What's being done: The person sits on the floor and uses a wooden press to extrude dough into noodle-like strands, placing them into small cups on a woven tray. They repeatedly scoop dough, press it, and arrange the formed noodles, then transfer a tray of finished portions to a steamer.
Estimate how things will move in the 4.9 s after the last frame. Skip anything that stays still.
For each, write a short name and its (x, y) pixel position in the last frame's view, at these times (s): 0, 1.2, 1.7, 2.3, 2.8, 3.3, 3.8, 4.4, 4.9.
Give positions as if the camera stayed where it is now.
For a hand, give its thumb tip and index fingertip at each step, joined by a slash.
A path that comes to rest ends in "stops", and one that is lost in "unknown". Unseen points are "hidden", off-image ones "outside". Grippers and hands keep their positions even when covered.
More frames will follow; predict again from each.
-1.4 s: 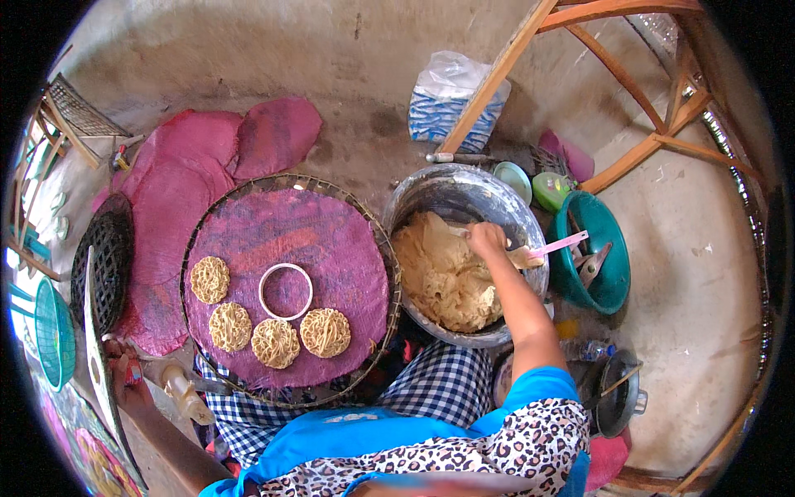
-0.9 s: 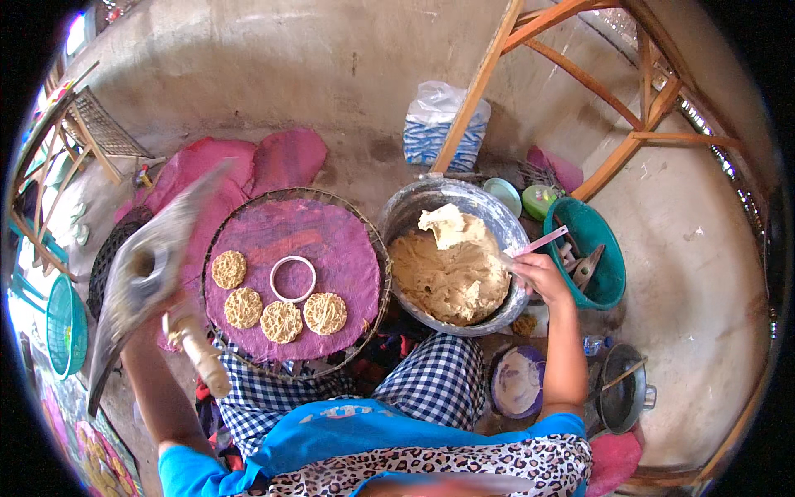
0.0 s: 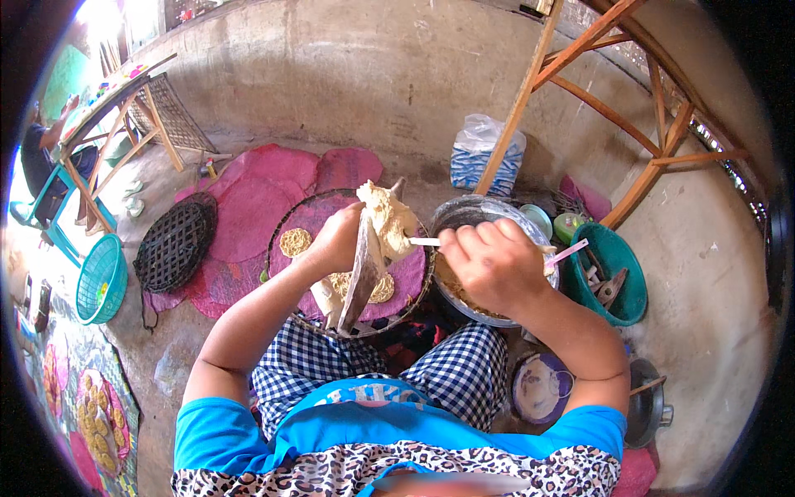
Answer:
wooden press half with red can barrel: (366, 255) (396, 236) (420, 200) (459, 198) (448, 139) (423, 188) (373, 222) (390, 257) (395, 239)
wooden press plunger: (328, 298) (320, 246) (394, 256) (416, 253) (430, 225) (473, 287) (451, 265) (404, 301) (439, 235)
wooden dough spatula: (417, 241) (463, 228) (484, 211) (518, 232) (513, 268) (531, 301) stops
left hand: (383, 249)/(382, 216) (402, 232)/(400, 208) (429, 194)/(422, 170) (476, 209)/(480, 186) (475, 164)/(477, 158) (448, 212)/(449, 196) (377, 244)/(376, 223) (376, 282)/(385, 266) (377, 271)/(451, 309)
right hand: (457, 251)/(459, 235) (487, 244)/(491, 232) (491, 236)/(500, 228) (520, 245)/(529, 237) (526, 283)/(528, 277) (495, 261)/(454, 255) (463, 229)/(487, 198) (409, 233)/(426, 169) (430, 146)/(409, 130)

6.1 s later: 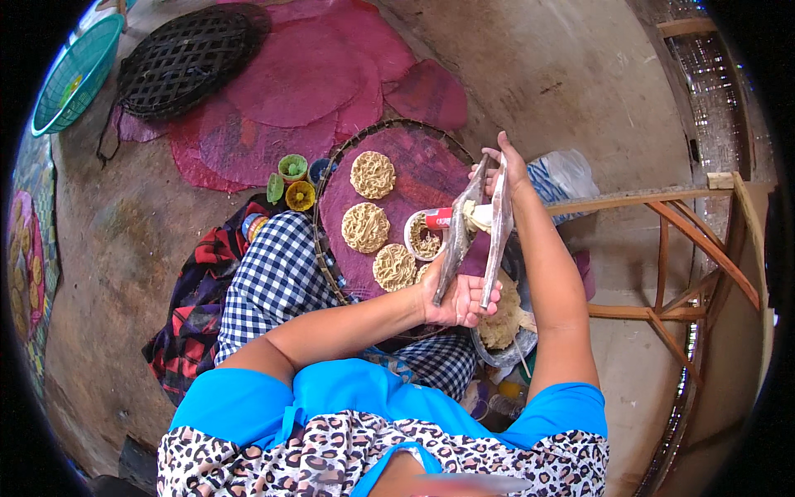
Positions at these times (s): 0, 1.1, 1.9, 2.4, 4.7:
wooden press half with red can barrel: (458, 226) (467, 236) (524, 281) (531, 297) (481, 270)
wooden press plunger: (497, 224) (498, 231) (553, 307) (557, 325) (502, 268)
white plastic ring mold: (426, 235) (426, 235) (426, 235) (426, 235) (473, 267)
left hand: (455, 242)/(498, 288) (467, 262)/(486, 301) (499, 303)/(525, 363) (499, 316)/(517, 382) (494, 298)/(499, 316)
right hand: (501, 132)/(483, 152) (482, 214)/(461, 201) (426, 264)/(450, 231) (415, 263)/(454, 204) (494, 202)/(498, 209)

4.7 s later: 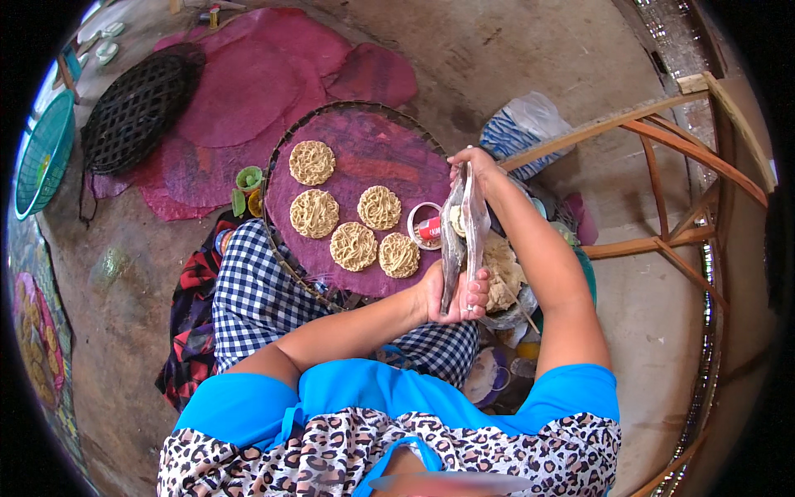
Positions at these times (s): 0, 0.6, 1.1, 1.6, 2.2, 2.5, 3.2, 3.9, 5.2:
wooden press half with red can barrel: (451, 231) (468, 234) (467, 228) (445, 203) (211, 145) (213, 161) (237, 160) (388, 225) (514, 357)
wooden press plunger: (473, 224) (484, 231) (482, 231) (458, 196) (206, 136) (208, 154) (229, 153) (409, 227) (517, 370)
white plastic ring mold: (427, 226) (427, 226) (427, 226) (427, 226) (435, 228) (434, 228) (454, 196) (409, 277) (409, 277)
left hand: (470, 256)/(477, 273) (480, 267)/(483, 283) (473, 264)/(475, 283) (454, 243)/(442, 257) (245, 205)/(239, 227) (239, 216)/(237, 240) (253, 213)/(254, 242) (372, 272)/(368, 317) (255, 163)/(260, 154)
right hand: (452, 160)/(458, 165) (469, 162)/(478, 168) (493, 140)/(484, 150) (454, 201)/(442, 196) (429, 239)/(442, 217) (423, 253)/(452, 196) (440, 224)/(474, 161) (497, 211)/(494, 175) (561, 367)/(558, 347)

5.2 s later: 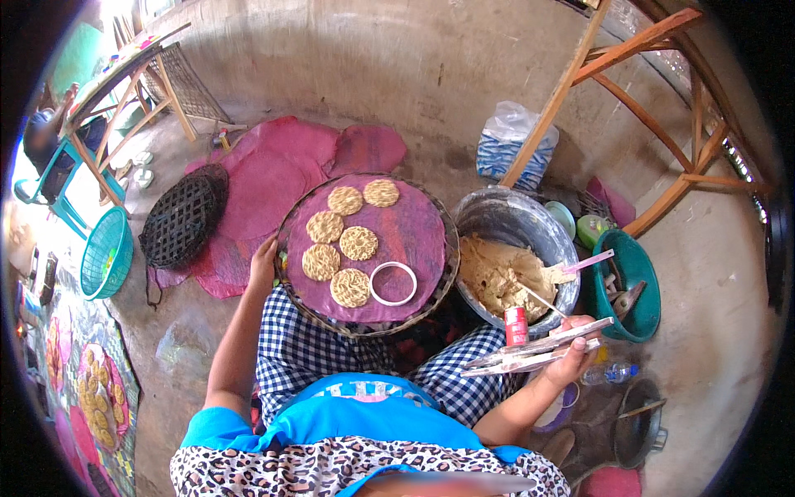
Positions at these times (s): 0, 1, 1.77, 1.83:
wooden press half with red can barrel: (522, 348) (384, 199) (387, 275) (399, 276)
wooden press plunger: (529, 362) (403, 194) (459, 239) (472, 239)
left hand: (275, 242)/(280, 236) (393, 213)/(378, 194) (400, 282)/(409, 268) (390, 272)/(396, 256)
right hand: (579, 343)/(576, 325) (413, 276)/(430, 242) (461, 295)/(469, 283) (481, 284)/(479, 285)

